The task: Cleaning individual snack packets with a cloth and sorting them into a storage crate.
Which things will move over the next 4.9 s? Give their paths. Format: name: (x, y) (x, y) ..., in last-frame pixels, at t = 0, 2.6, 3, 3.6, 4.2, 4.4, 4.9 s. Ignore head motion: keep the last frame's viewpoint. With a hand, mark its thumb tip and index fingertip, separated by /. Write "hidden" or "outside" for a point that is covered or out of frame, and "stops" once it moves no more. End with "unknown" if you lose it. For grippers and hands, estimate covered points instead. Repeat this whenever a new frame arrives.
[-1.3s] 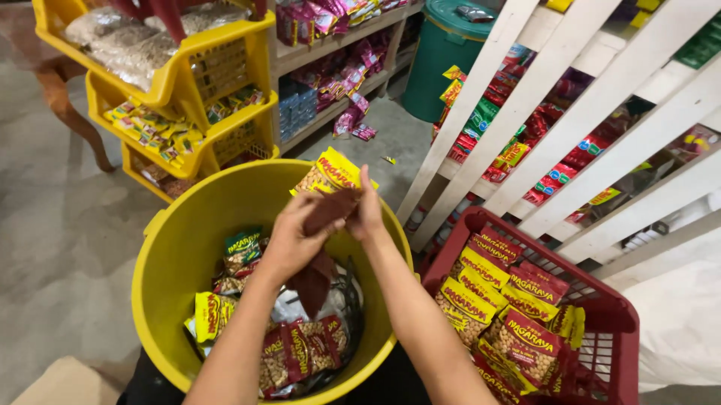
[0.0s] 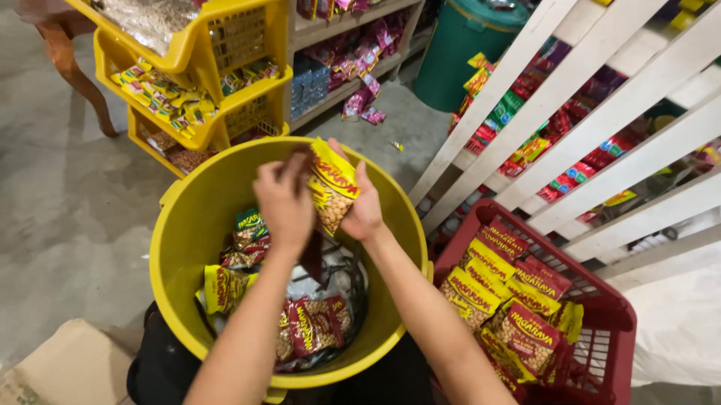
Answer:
brown cloth: (304, 208) hidden hidden (258, 148) (267, 176) (268, 207) (281, 222)
yellow Nagaraya snack packet: (332, 186) (584, 330) (578, 328) (566, 324) stops
red Nagaraya snack packet: hidden hidden hidden hidden (310, 216) (309, 177) (328, 198)
right hand: (365, 158)/(333, 139) (580, 343)/(598, 332) (559, 271)/(574, 256) (266, 209)/(269, 201) (321, 202)/(307, 198) (332, 169)/(313, 154) (334, 183)/(323, 172)

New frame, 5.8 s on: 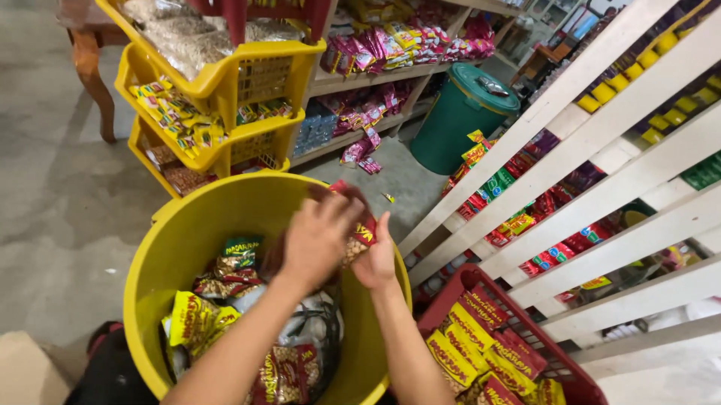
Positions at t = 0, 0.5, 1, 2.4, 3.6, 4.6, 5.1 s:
brown cloth: (338, 202) (359, 217) (357, 262) (276, 235) (279, 249) (290, 254) (302, 268)
red Nagaraya snack packet: (356, 225) (371, 221) (371, 210) (350, 217) (331, 208) (339, 223) (336, 231)
left hand: (347, 232)/(356, 209) (360, 244)/(374, 220) (362, 242)/(364, 213) (341, 221)/(341, 203) (347, 237)/(357, 219) (311, 194)/(301, 183) (322, 207)/(316, 195)
right hand: (387, 216)/(353, 205) (404, 218)/(373, 201) (416, 220)/(377, 197) (370, 211)/(341, 200) (374, 212)/(334, 205) (372, 206)/(343, 200) (362, 217)/(335, 207)

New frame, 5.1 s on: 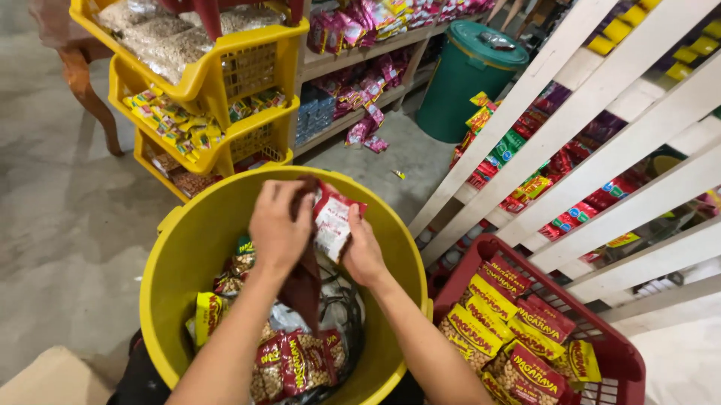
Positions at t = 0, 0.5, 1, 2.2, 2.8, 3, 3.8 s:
brown cloth: (302, 264) (260, 250) (327, 205) (277, 253) (290, 316) (298, 299) (330, 199)
red Nagaraya snack packet: (335, 222) (342, 234) (363, 212) (349, 225) (339, 225) (363, 218) (356, 221)
left hand: (314, 199)/(307, 187) (329, 210)/(323, 196) (332, 212)/(324, 198) (345, 256)/(360, 246) (345, 270)/(355, 266) (346, 244)/(348, 231) (334, 210)/(323, 175)
right hand: (359, 204)/(331, 197) (348, 204)/(326, 204) (392, 194)/(371, 171) (362, 196)/(325, 198) (343, 212)/(327, 219) (368, 204)/(344, 201) (350, 211)/(323, 204)

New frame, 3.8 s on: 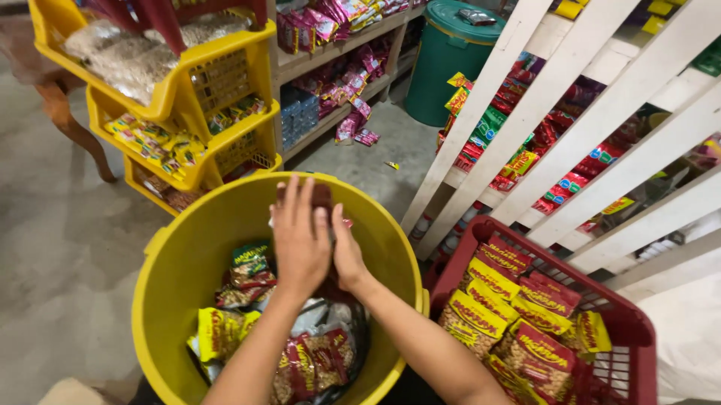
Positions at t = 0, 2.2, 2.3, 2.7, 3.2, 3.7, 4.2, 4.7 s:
brown cloth: (318, 200) hidden (287, 285) (255, 276) (250, 185) (264, 247) (279, 260) (263, 238)
red Nagaraya snack packet: (336, 223) (587, 330) (585, 326) (581, 329) (576, 333) stops
yellow Nagaraya snack packet: (220, 333) (220, 333) (220, 333) (220, 333) (220, 333) (308, 223) (306, 221) (323, 205)
right hand: (342, 209)/(316, 205) (588, 325)/(626, 319) (581, 313)/(631, 308) (459, 240)/(463, 238) (248, 305)/(241, 291) (309, 224)/(311, 208) (355, 184)/(345, 184) (338, 189)/(325, 185)

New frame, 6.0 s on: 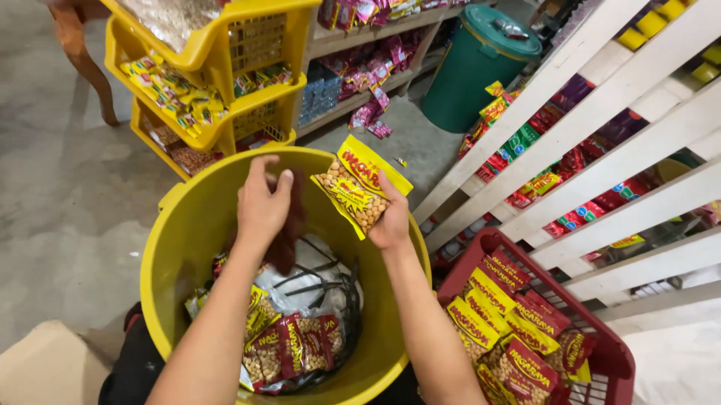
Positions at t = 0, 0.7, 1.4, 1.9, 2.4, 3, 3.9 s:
brown cloth: (287, 225) (232, 246) (292, 230) (289, 248) (314, 216) (349, 255) (332, 211)
yellow Nagaraya snack packet: (360, 186) (332, 192) (320, 174) (341, 178) (336, 176) (361, 174) (323, 174)
left hand: (293, 175)/(285, 165) (301, 180)/(297, 179) (279, 169)/(290, 173) (293, 179)/(305, 184) (312, 180)/(293, 162) (352, 229)/(366, 211) (331, 202)/(334, 184)
right hand: (380, 172)/(353, 161) (350, 186)/(353, 180) (366, 168)/(324, 168) (360, 168)/(330, 160) (339, 177)/(327, 172) (393, 162)/(355, 154) (358, 168)/(318, 169)

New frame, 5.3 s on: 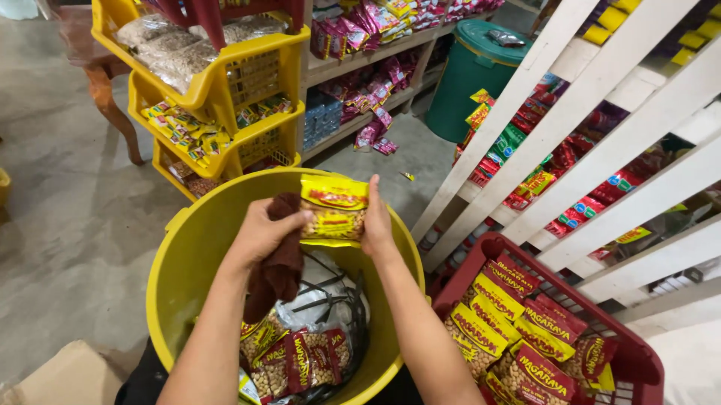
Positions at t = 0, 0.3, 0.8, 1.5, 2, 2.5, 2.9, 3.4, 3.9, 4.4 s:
brown cloth: (278, 261) (263, 253) (322, 204) (283, 211) (327, 254) (335, 225) (341, 234) (330, 214) (304, 222) (316, 223)
yellow Nagaraya snack packet: (333, 209) (324, 191) (318, 188) (343, 198) (320, 206) (327, 209) (338, 202) (353, 192) (349, 198) (338, 204)
left hand: (305, 212)/(307, 205) (326, 230)/(323, 215) (334, 207)/(325, 182) (275, 183)/(264, 175) (345, 231)/(349, 215) (341, 246)/(355, 236) (341, 256)/(356, 251) (333, 232)/(338, 220) (312, 210)/(312, 198) (322, 210)/(323, 192)
right hand: (376, 179)/(346, 182) (339, 194)/(326, 189) (347, 190)/(321, 183) (379, 180)/(343, 168) (362, 181)/(321, 178) (348, 192)/(325, 203) (370, 182)/(335, 185) (378, 178)/(351, 172) (371, 179)/(340, 175) (333, 210)/(329, 190)

